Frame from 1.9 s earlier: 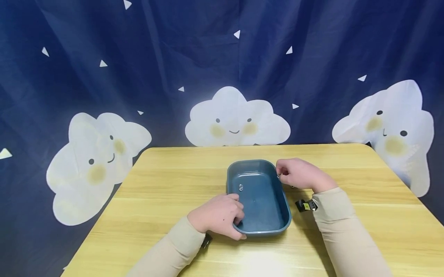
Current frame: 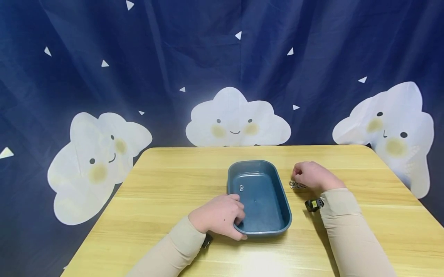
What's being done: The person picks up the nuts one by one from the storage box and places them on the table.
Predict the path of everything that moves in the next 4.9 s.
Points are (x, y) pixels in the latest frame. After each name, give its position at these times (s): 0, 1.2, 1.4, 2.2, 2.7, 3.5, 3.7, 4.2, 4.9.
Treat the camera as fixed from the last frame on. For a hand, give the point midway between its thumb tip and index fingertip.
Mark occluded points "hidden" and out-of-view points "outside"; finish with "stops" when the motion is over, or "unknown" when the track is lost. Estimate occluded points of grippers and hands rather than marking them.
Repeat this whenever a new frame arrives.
right hand: (294, 178) (273, 177) (268, 180) (246, 189) (243, 194) (246, 197) stops

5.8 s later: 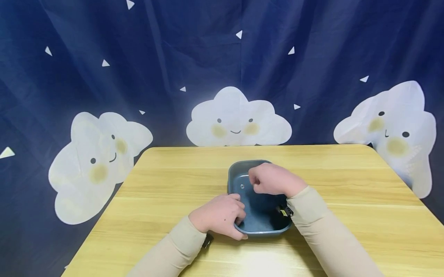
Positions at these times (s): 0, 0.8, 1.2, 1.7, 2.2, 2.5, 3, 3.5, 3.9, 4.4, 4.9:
small silver nut: (253, 185) (277, 179) (288, 177) (297, 178) (299, 182) (301, 183) hidden hidden hidden hidden hidden
right hand: (255, 186) (280, 180) (291, 177) (299, 178) (300, 182) (301, 183) (298, 177) (287, 175) (274, 179) (262, 184) (248, 186)

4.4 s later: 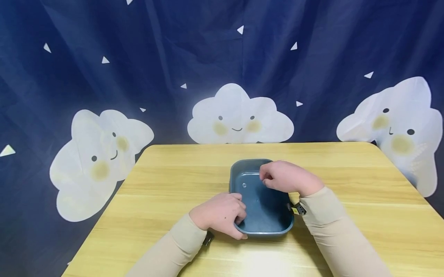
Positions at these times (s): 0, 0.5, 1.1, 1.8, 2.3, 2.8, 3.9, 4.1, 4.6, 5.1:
small silver nut: (244, 185) (244, 185) (244, 185) hidden hidden (247, 192) (256, 186) (261, 183) (273, 178) (286, 174)
right hand: (263, 182) (249, 184) (244, 187) (247, 193) (249, 193) (249, 196) (258, 187) (262, 184) (275, 178) (288, 175)

